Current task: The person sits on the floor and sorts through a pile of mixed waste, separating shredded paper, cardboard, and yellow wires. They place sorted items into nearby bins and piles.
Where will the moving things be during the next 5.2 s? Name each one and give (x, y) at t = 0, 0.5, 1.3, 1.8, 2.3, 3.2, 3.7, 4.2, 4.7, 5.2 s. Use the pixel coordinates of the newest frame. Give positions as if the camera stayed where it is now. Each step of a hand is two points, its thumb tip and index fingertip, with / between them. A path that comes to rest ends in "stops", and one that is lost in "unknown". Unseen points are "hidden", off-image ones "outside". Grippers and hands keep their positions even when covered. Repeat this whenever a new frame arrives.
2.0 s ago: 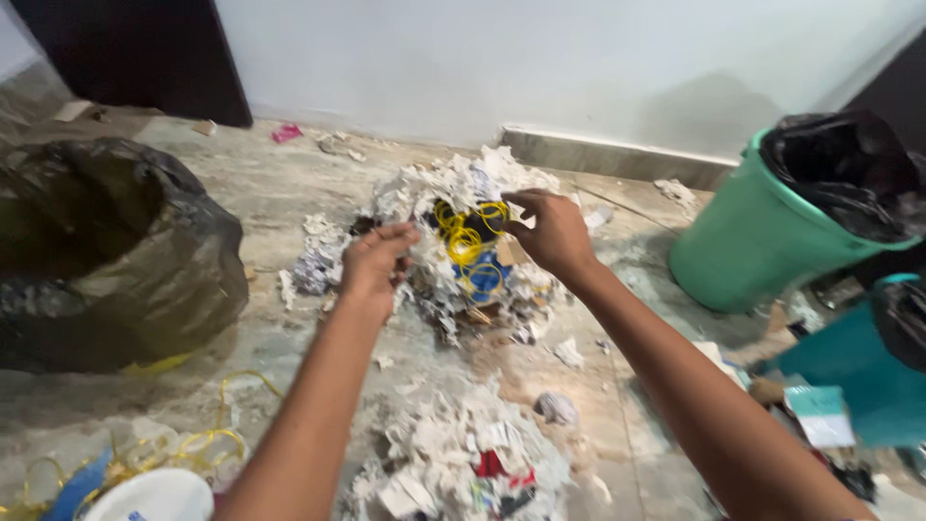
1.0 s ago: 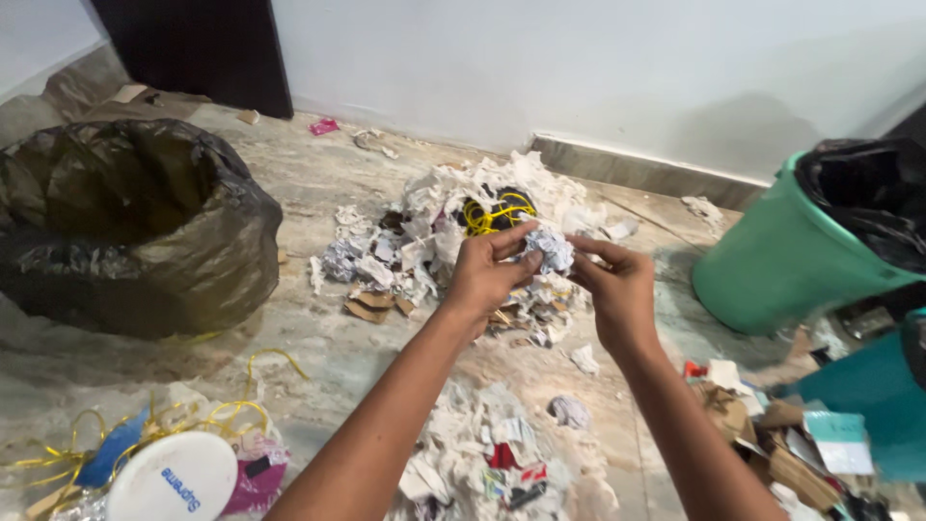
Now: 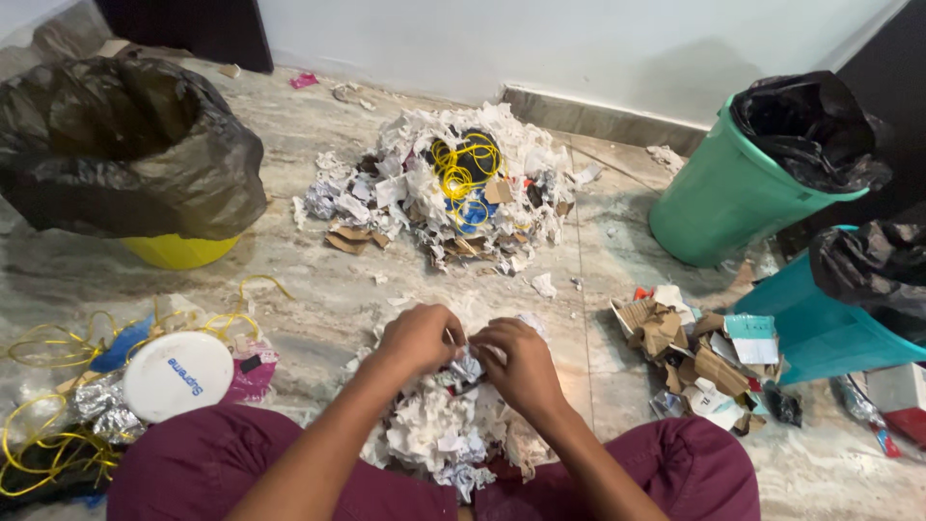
crumpled bluish-white paper: (464, 368) (466, 353) (485, 340) stops
small white paper scrap: (544, 285) (544, 285) (539, 285) (526, 304) (510, 327) hidden hidden hidden hidden hidden
small cardboard scrap: hidden hidden hidden hidden hidden (519, 264) (544, 291) (698, 319) hidden hidden
left hand: (462, 357)/(461, 346) (452, 279)/(447, 272) (449, 258)/(448, 258) (462, 274)/(460, 268) (509, 319)/(514, 313) (472, 264)/(470, 260) (513, 281)/(511, 273) (659, 343)/(653, 327) (523, 266)/(526, 256) (466, 246)/(466, 241)
right hand: (475, 353)/(474, 340) (476, 354)/(465, 340) (546, 293)/(532, 274) (530, 275)/(526, 249) (524, 348)/(512, 335) (517, 269)/(525, 267) (544, 279)/(541, 283) (710, 327)/(699, 313) (671, 311)/(667, 304) (515, 224)/(530, 213)

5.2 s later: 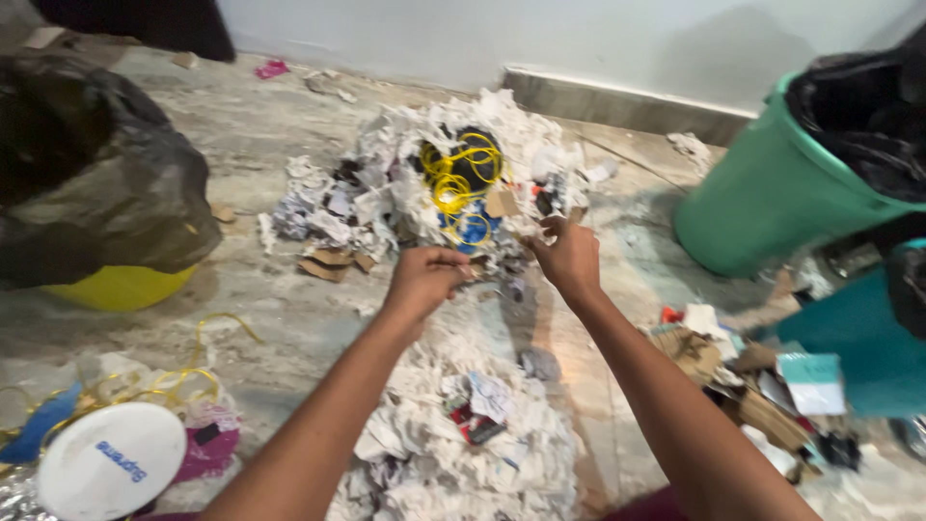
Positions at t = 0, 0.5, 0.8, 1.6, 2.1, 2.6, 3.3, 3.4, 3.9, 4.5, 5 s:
torn white tissue piece: (547, 234) (560, 234) (565, 279) (566, 393) (485, 457) hidden hidden hidden hidden hidden hidden
flat wooden stick: hidden hidden hidden hidden hidden hidden hidden (463, 273) (530, 330) (436, 349) hidden
left hand: (469, 271)/(468, 263) (496, 254)/(499, 250) (563, 273)/(561, 255) (576, 414)/(549, 418) (464, 335)/(457, 331) (436, 246)/(435, 254) (434, 260)/(434, 260) (442, 263)/(442, 260) (532, 320)/(530, 312) (429, 333)/(427, 318) (250, 343)/(250, 331)
right hand: (526, 238)/(543, 224) (563, 234)/(565, 222) (577, 287)/(575, 275) (586, 409)/(579, 381) (509, 466)/(497, 444) (501, 416)/(494, 403) (465, 273)/(472, 265) (474, 273)/(479, 268) (536, 335)/(535, 326) (452, 345)/(458, 328) (259, 401)/(266, 388)

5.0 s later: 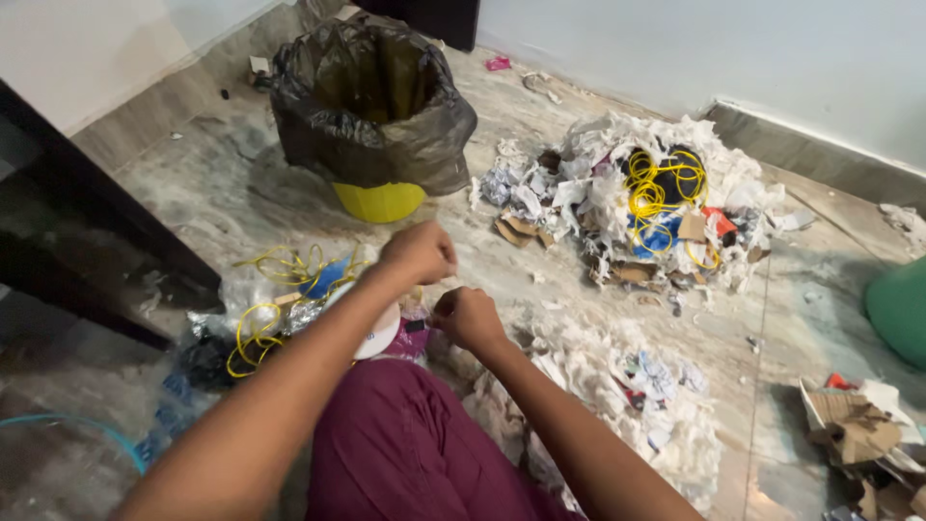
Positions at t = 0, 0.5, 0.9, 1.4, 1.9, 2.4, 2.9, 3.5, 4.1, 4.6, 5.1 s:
crumpled grey-white paper scrap: (530, 203) (530, 203) (540, 201) (536, 196) (576, 179) (647, 215) (609, 374) hidden hidden hidden hidden
flat white paper piece: hidden hidden hidden hidden hidden hidden (573, 196) (573, 196) (561, 196) (610, 216) (665, 314)
left hand: (451, 274)/(451, 266) (536, 234)/(533, 230) (504, 216)/(501, 208) (523, 208)/(520, 203) (567, 185)/(564, 176) (633, 222)/(639, 214) (600, 384)/(608, 372) (550, 206)/(547, 205) (536, 197)/(535, 198) (599, 208)/(606, 205) (663, 310)/(665, 307)
right hand: (435, 323)/(441, 316) (499, 374)/(505, 373) (551, 214)/(540, 187) (543, 201)/(543, 201) (570, 192)/(578, 165) (651, 227)/(655, 207) (616, 405)/(609, 394) (670, 324)/(669, 313) (579, 211)/(574, 213) (623, 206)/(611, 188) (678, 327)/(676, 309)

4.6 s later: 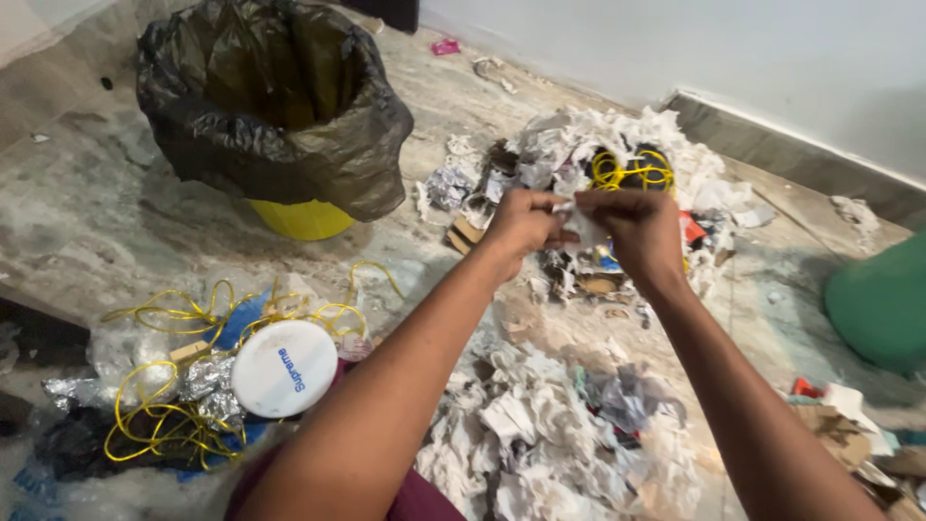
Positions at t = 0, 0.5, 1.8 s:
flat white paper piece: (582, 227) (656, 358) hidden
left hand: (567, 216)/(575, 212) (651, 348)/(651, 341) (563, 322)/(554, 288)
right hand: (596, 216)/(582, 195) (670, 372)/(668, 350) (612, 382)/(612, 383)

